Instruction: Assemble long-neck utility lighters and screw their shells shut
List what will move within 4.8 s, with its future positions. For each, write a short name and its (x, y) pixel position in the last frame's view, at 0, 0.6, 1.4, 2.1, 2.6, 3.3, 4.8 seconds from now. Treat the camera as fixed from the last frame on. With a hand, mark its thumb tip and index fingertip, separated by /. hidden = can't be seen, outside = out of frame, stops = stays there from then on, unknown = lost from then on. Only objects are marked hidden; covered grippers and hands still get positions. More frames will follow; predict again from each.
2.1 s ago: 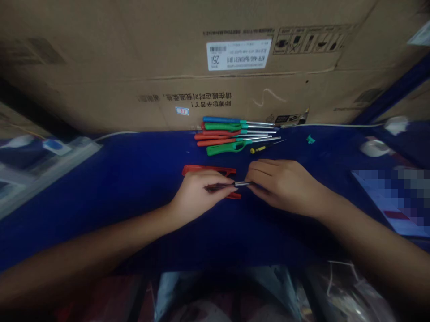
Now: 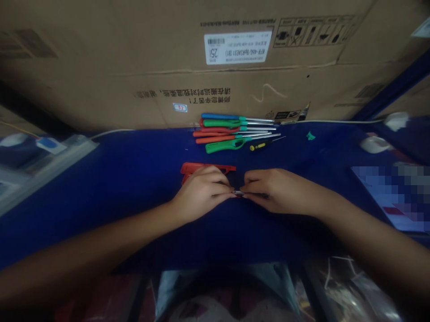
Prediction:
metal lighter neck tube with green tip and wires: (239, 192) (240, 195) (242, 195) (240, 193) (242, 191) hidden (285, 186)
red lighter shell half: (188, 179) (191, 180) (187, 188) (222, 193) (224, 190) (221, 188) (220, 187)
left hand: (236, 196)/(235, 194) (238, 201)/(240, 199) (237, 198)/(243, 197) (236, 195)/(240, 189) (234, 201)/(239, 183) (213, 191)/(217, 188) (212, 190)/(216, 190)
right hand: (248, 196)/(243, 199) (253, 196)/(251, 203) (257, 198)/(257, 204) (244, 191)/(244, 196) (247, 190)/(245, 195) (243, 191)/(245, 193) (232, 195)/(232, 194)

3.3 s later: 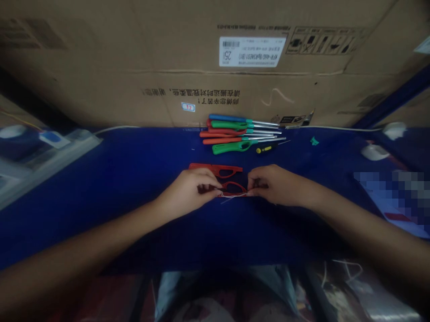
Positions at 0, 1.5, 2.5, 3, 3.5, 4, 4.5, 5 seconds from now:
right hand: (250, 193)/(251, 194) (239, 197)/(239, 196) (242, 195)/(246, 194) (240, 196)/(243, 196) (241, 196)/(243, 196) (240, 197)/(243, 196) (239, 201)/(242, 198) (239, 192)/(240, 195)

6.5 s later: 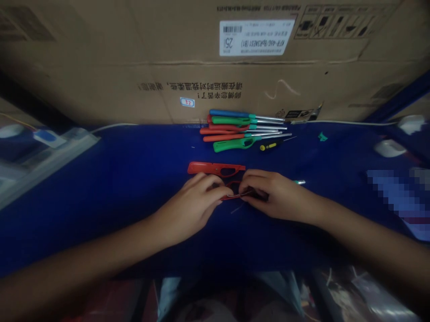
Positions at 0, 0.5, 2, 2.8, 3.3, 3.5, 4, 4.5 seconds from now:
metal lighter neck tube with green tip and wires: (298, 182) (299, 182) hidden hidden hidden hidden hidden (282, 194)
small green plastic trigger: (322, 137) (322, 137) (322, 137) (322, 137) (322, 137) (322, 137) (322, 137) (307, 145)
right hand: (246, 197)/(241, 197) (247, 195)/(240, 196) (250, 194)/(242, 201) (249, 198)/(246, 202) (254, 194)/(249, 200) (252, 194)/(248, 199) (246, 197)/(246, 200) (307, 145)/(313, 130)

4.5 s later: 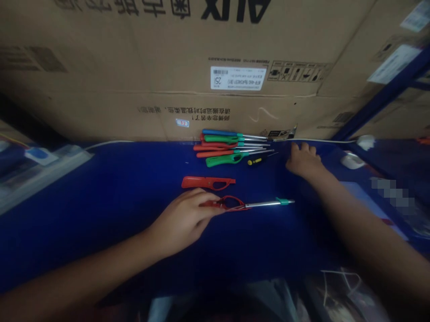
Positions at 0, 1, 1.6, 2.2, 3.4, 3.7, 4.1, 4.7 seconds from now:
metal lighter neck tube with green tip and wires: (268, 204) (263, 206) (255, 207) hidden hidden (278, 193) stops
red lighter shell half: (224, 204) (221, 207) (212, 207) (212, 212) (209, 211) stops
small green plastic trigger: (278, 164) (246, 184) (238, 192) (231, 203) (226, 207) stops
left hand: (212, 212)/(229, 212) (218, 206)/(223, 199) (218, 207)/(223, 201) (222, 216)/(223, 207) (221, 214)/(222, 206) (219, 213)/(220, 206) stops
right hand: (288, 159)/(292, 146) (242, 191)/(242, 181) (238, 198)/(239, 193) (237, 207)/(238, 205) (236, 209)/(235, 213) (233, 208)/(235, 211) (234, 205)/(233, 210) (236, 206)/(231, 209)

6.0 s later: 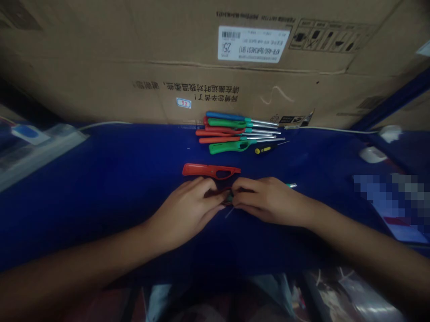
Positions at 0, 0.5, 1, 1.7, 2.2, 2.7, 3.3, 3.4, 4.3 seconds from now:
metal lighter neck tube with green tip and wires: (290, 186) hidden hidden hidden hidden hidden hidden (270, 194) (296, 196)
red lighter shell half: (219, 195) (226, 198) (226, 201) (224, 194) (223, 195) (222, 194) (221, 192) (225, 193) (217, 200)
left hand: (223, 205)/(229, 199) (220, 206)/(229, 194) (222, 204)/(232, 193) (223, 204)/(232, 201) (222, 205)/(231, 200) (222, 206)/(231, 200) (223, 202)/(232, 197) (222, 202)/(234, 196) (218, 204)/(232, 186)
right hand: (239, 205)/(234, 206) (242, 196)/(239, 197) (241, 201)/(237, 207) (242, 199)/(241, 206) (245, 201)/(242, 204) (245, 198)/(241, 203) (246, 196)/(243, 198) (260, 159)/(254, 157) (283, 134)/(286, 129)

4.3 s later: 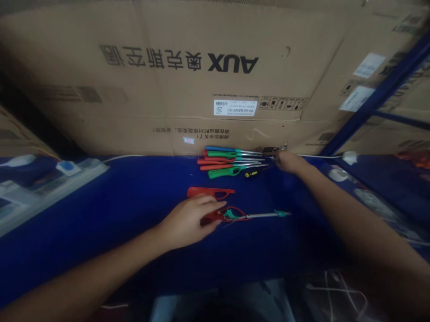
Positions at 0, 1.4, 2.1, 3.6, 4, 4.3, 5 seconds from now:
small silver metal lever: hidden (222, 204) (221, 210) (221, 213) (221, 214) (222, 214) (223, 209)
left hand: (218, 219)/(228, 204) (216, 208)/(221, 205) (217, 210)/(222, 207) (219, 214)/(224, 211) stops
right hand: (267, 161)/(269, 156) (227, 207)/(229, 208) (226, 212)/(224, 215) (225, 213)/(224, 218) (225, 214)/(224, 218) (224, 214)/(224, 219) (224, 209)/(226, 212)

